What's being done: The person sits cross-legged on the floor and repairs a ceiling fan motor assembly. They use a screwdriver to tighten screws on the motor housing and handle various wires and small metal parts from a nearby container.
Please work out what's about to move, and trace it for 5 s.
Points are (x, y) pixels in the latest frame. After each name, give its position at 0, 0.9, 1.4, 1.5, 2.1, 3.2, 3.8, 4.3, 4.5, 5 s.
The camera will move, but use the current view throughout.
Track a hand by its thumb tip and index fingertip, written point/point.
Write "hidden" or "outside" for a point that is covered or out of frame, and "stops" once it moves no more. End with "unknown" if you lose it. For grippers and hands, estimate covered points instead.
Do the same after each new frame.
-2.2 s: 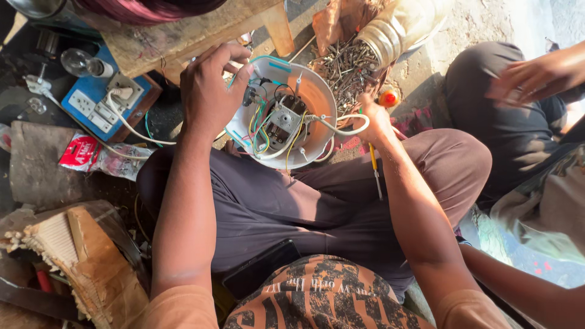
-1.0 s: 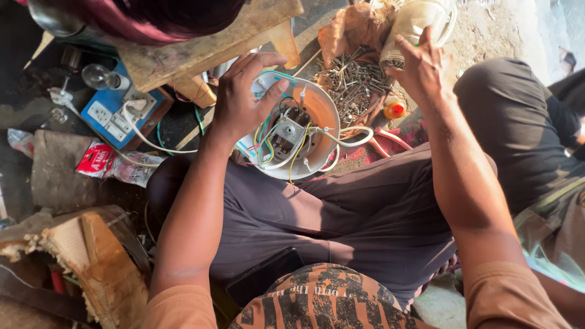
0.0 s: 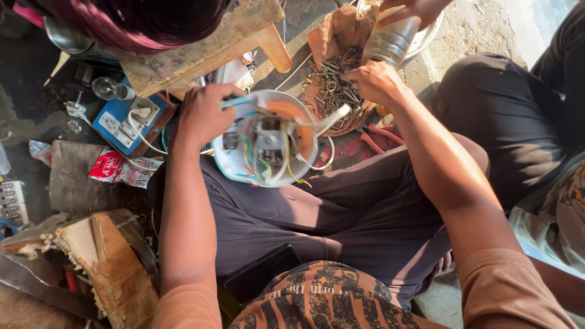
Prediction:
white motor housing with teal rim and wires: (265, 138) (247, 122) stops
green-handled screwdriver: hidden (418, 104) (437, 118) (440, 122) (424, 113) (411, 100) (410, 99) (434, 114) (428, 110) (413, 101)
left hand: (230, 106)/(238, 93) (315, 101)/(315, 82) (319, 101)/(321, 83) (320, 102)/(328, 85) (325, 130)/(332, 123) (330, 113)/(317, 94) (332, 119)/(326, 108) (340, 115)/(335, 108) (336, 123)/(336, 116) (329, 113)/(324, 114)
right hand: (346, 84)/(331, 74) (359, 85)/(337, 83) (370, 83)/(354, 80) (367, 85)/(354, 83) (348, 106)/(337, 92) (356, 77)/(351, 77) (352, 104)/(348, 97) (374, 83)/(364, 75) (366, 79)/(355, 69) (357, 84)/(352, 88)

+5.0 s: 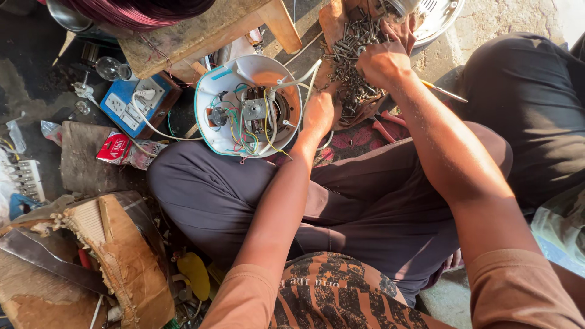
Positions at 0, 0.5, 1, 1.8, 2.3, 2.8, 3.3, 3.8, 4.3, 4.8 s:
green-handled screwdriver: (426, 84) (431, 86) (435, 88) (429, 88) (424, 88) (397, 87) (401, 85) (393, 96) (304, 132) (320, 140)
left hand: (336, 97)/(331, 98) (340, 98)/(338, 93) (349, 91)/(348, 87) (348, 88)/(349, 80) (335, 79)/(332, 67) (347, 73)/(350, 64) (346, 71)/(348, 62) (338, 78)/(338, 60) (264, 118)/(268, 97) (264, 123)/(258, 108)
right hand: (365, 66)/(361, 70) (374, 53)/(360, 57) (373, 68)/(364, 71) (361, 78)/(355, 74) (358, 85)/(349, 82) (350, 74)/(346, 62) (353, 71)/(349, 59) (357, 84)/(356, 70) (275, 112)/(273, 101) (278, 115)/(276, 104)

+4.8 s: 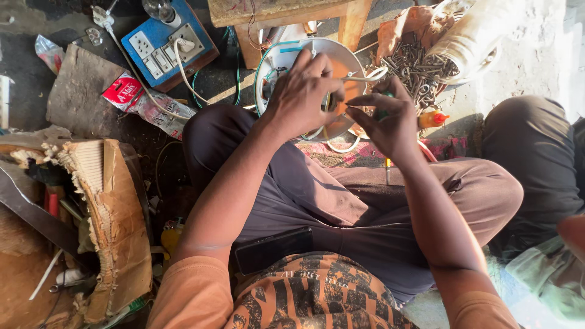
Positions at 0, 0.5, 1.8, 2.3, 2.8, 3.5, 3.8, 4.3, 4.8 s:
green-handled screwdriver: (387, 151) (381, 152) (390, 149) (394, 152) (395, 155) (401, 158) (366, 125) (369, 126) (371, 129)
left hand: (331, 116)/(334, 99) (321, 130)/(329, 114) (335, 118)/(337, 109) (336, 107)/(330, 112) (334, 108)/(329, 111) (332, 111)/(328, 113) (330, 116)/(325, 117) (329, 113)/(324, 114) (332, 115)/(330, 114)
right hand: (349, 113)/(354, 102) (345, 110)/(350, 96) (354, 102)/(354, 99) (356, 102)/(357, 99) (357, 103)/(359, 100) (357, 111)/(360, 105) (347, 123)/(359, 111) (349, 127)/(360, 116) (352, 131)/(363, 122)

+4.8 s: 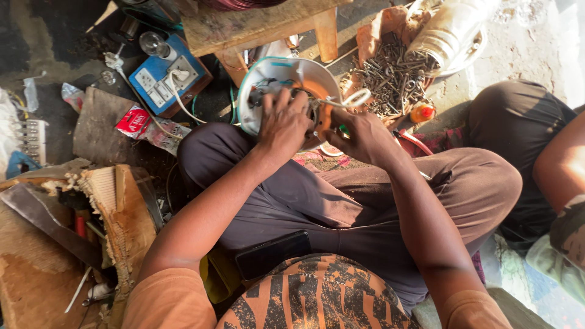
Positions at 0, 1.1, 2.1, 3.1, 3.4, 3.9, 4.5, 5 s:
white motor housing with teal rim and wires: (289, 102) (301, 95) (302, 94) (299, 94) (301, 95) stops
green-handled screwdriver: (346, 132) (345, 143) (346, 140) (346, 140) (347, 141) (346, 143) (387, 133) (312, 125)
left hand: (309, 123)/(308, 122) (298, 123)/(289, 127) (301, 119)/(296, 124) (302, 120)/(299, 126) (303, 120)/(299, 126) (303, 121)/(299, 126) (302, 119)/(299, 125) (301, 128)/(308, 121)
right hand: (327, 136)/(338, 126) (325, 155)/(337, 140) (327, 154)/(337, 137) (328, 153)/(337, 136) (329, 152)/(336, 135) (330, 155)/(338, 137) (352, 119)/(359, 116) (325, 113)/(319, 106)

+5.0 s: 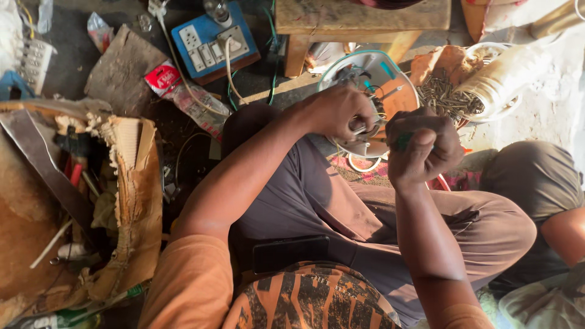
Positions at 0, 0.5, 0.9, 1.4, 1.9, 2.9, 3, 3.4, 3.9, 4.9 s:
green-handled screwdriver: (400, 142) (383, 132) (376, 130) (384, 128) (375, 131) (381, 130) (387, 132) (391, 127) (379, 134) (385, 131)
left hand: (353, 134)/(363, 129) (342, 130)/(352, 116) (345, 133)/(356, 109) (347, 115)/(360, 102) (348, 121)/(360, 101) (368, 80)/(360, 69) (367, 75)/(360, 65) (366, 74)/(364, 59) (364, 76)/(364, 61) (379, 140)/(379, 128)
right hand: (432, 137)/(410, 124) (427, 128)/(403, 118) (406, 128)/(407, 112) (393, 131)/(414, 110) (371, 132)/(385, 107) (385, 132)/(404, 100) (385, 131)/(406, 100) (391, 128)/(409, 90) (385, 142)/(397, 112) (376, 126)/(393, 102)

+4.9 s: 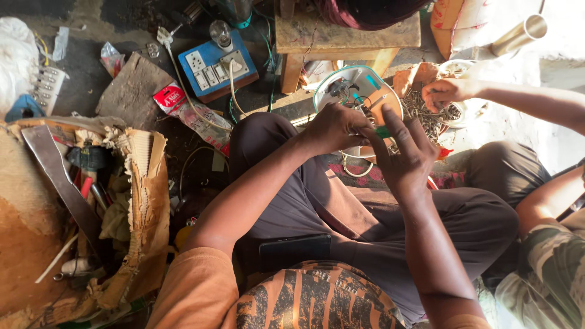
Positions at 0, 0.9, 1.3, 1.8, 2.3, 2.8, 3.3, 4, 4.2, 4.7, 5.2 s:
green-handled screwdriver: (378, 133) (373, 133) (378, 133) (379, 137) (427, 157) (522, 182) hidden hidden hidden hidden hidden
left hand: (372, 144)/(372, 133) (367, 142)/(372, 135) (368, 141)/(377, 133) (361, 144)/(372, 133) (373, 140)/(357, 139) (349, 138)/(340, 140) (349, 134)/(342, 141) (407, 192)/(408, 184) (394, 189)/(401, 186) (393, 163)/(392, 153) (414, 181)/(405, 171)
right hand: (370, 130)/(384, 106) (379, 138)/(380, 106) (371, 129)/(385, 105) (375, 134)/(392, 107) (432, 157)/(478, 137) (556, 174)/outside (404, 139)/(406, 134) (401, 140)/(404, 138) (417, 139)/(421, 134) (414, 133)/(417, 118) (413, 130)/(416, 111)

